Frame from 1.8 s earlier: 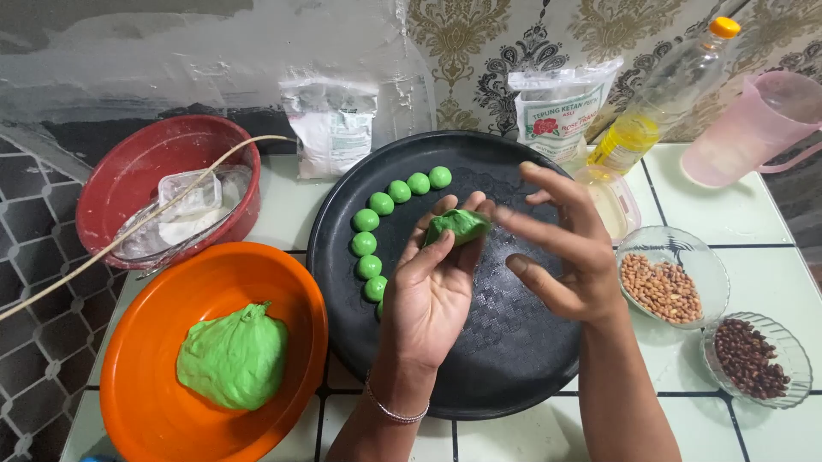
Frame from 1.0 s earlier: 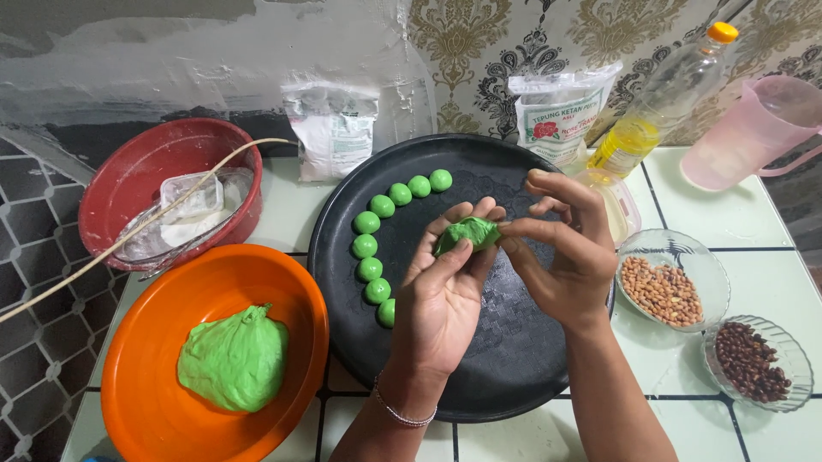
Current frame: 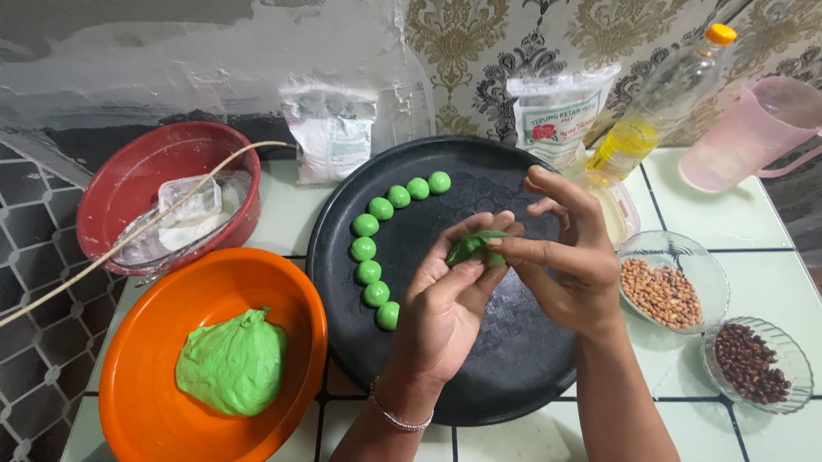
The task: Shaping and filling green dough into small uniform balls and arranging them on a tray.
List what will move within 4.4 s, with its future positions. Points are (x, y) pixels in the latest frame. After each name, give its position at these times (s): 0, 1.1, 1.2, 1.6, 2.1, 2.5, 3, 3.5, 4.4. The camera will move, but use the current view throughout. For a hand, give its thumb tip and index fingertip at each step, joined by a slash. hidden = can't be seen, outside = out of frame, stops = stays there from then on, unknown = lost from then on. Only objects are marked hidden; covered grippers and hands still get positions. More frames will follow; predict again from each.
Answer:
small piece of green dough: (477, 248) (495, 260) (493, 262) (482, 252) (484, 253) (483, 253) (488, 257) (489, 256) (488, 231)
left hand: (481, 263)/(487, 222) (442, 231)/(489, 237) (426, 231)/(497, 229) (413, 219)/(484, 222) (413, 225)/(482, 217) (409, 221)/(478, 213) (455, 259)/(456, 203) (471, 260)/(478, 203) (473, 250)/(473, 210)
right hand: (512, 247)/(497, 244) (511, 281)/(490, 263) (506, 291)/(487, 269) (505, 283)/(488, 256) (491, 286)/(471, 255) (477, 287)/(458, 270) (489, 274)/(483, 222) (499, 281)/(496, 216) (501, 242)/(501, 212)

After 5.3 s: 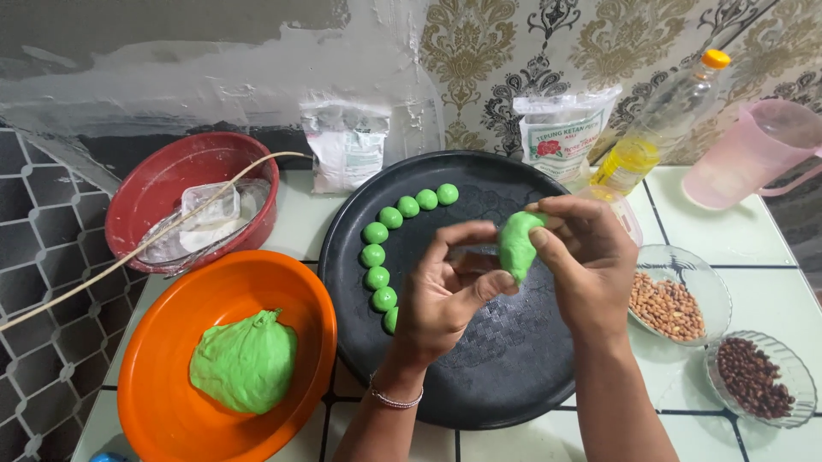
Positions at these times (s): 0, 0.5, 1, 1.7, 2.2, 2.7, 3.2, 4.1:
small piece of green dough: (518, 244) (487, 241) (495, 251) (492, 254) (498, 261) (483, 248) (487, 251) (500, 262)
left hand: (509, 283)/(493, 234) (485, 253)/(474, 224) (487, 255)/(490, 231) (489, 256)/(493, 229) (496, 266)/(501, 240) (476, 249)/(480, 222) (497, 268)/(493, 232) (489, 261)/(495, 244)
right hand: (531, 231)/(546, 203) (488, 267)/(492, 224) (511, 247)/(521, 207) (505, 253)/(533, 207) (520, 249)/(561, 180) (496, 271)/(550, 186) (505, 260)/(553, 189) (514, 259)/(550, 195)

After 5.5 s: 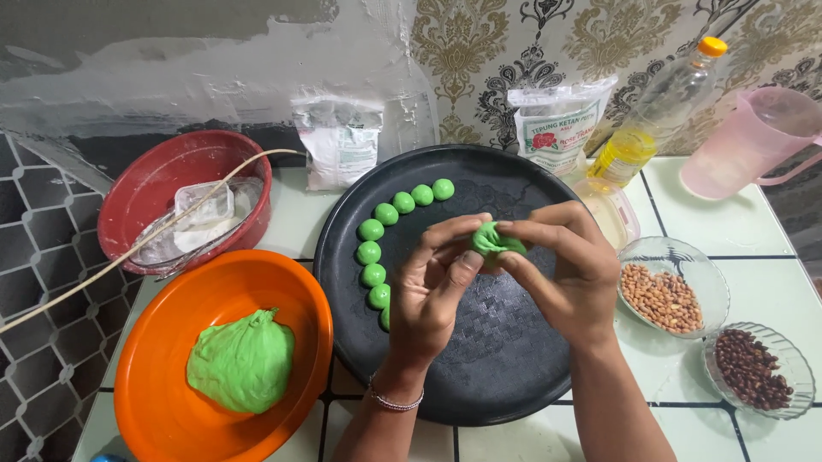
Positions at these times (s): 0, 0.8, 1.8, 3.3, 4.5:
left hand: (474, 255)/(476, 224) (476, 255)/(482, 243) (467, 251)/(457, 221) (472, 254)/(473, 236) (475, 251)/(479, 239)
right hand: (503, 252)/(509, 219) (499, 257)/(502, 238) (511, 251)/(505, 226) (495, 255)/(497, 240) (495, 246)/(506, 226)

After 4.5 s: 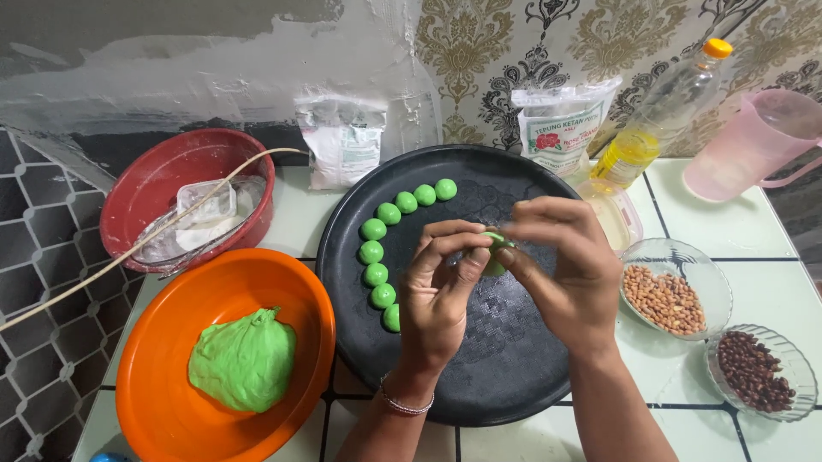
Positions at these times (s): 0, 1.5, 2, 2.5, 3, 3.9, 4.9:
left hand: (480, 251)/(484, 240) (467, 243)/(473, 233) (466, 242)/(472, 231) (467, 246)/(464, 224) (476, 248)/(480, 235) (476, 252)/(477, 240) (478, 251)/(463, 207)
right hand: (499, 247)/(511, 226) (507, 241)/(493, 224) (501, 246)/(500, 232) (506, 244)/(497, 228) (517, 248)/(505, 235) (507, 241)/(497, 233) (505, 235)/(509, 214)

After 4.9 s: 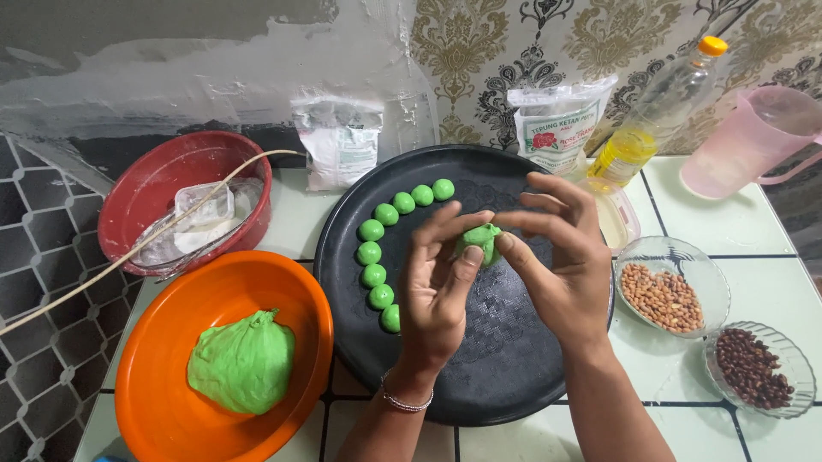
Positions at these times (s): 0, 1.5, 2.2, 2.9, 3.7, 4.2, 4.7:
small piece of green dough: (479, 243) (481, 237) (474, 241) (491, 257) (479, 245) (481, 250) (485, 242)
left hand: (473, 251)/(457, 207) (469, 246)/(469, 227) (473, 248)/(469, 220) (469, 253)/(477, 238) (461, 239)/(477, 217) (455, 242)/(477, 234) (471, 243)/(475, 223)
right hand: (499, 235)/(503, 214) (489, 240)/(492, 224) (491, 242)/(493, 232) (514, 256)/(492, 232) (493, 258)/(487, 230) (478, 269)/(479, 222) (482, 274)/(486, 212)

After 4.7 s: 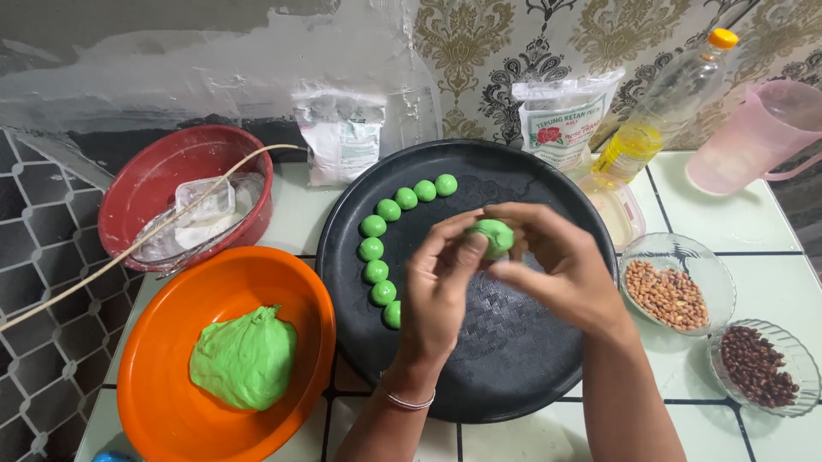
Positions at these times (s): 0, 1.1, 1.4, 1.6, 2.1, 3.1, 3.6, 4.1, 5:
small piece of green dough: (491, 239) (471, 279) (487, 289) (490, 284) (497, 273) (479, 288) (467, 297) (467, 324) (503, 305)
left hand: (477, 239)/(481, 220) (407, 243)/(469, 191) (399, 222)/(474, 190) (433, 231)/(500, 200) (426, 234)/(501, 213) (393, 230)/(485, 195) (390, 228)/(482, 192) (388, 233)/(479, 197) (421, 229)/(518, 201)
right hand: (488, 271)/(492, 208) (439, 315)/(421, 255) (466, 294)/(444, 238) (438, 320)/(420, 261) (468, 275)/(463, 210) (451, 338)/(416, 289) (442, 327)/(400, 288) (447, 354)/(406, 285) (462, 311)/(443, 267)

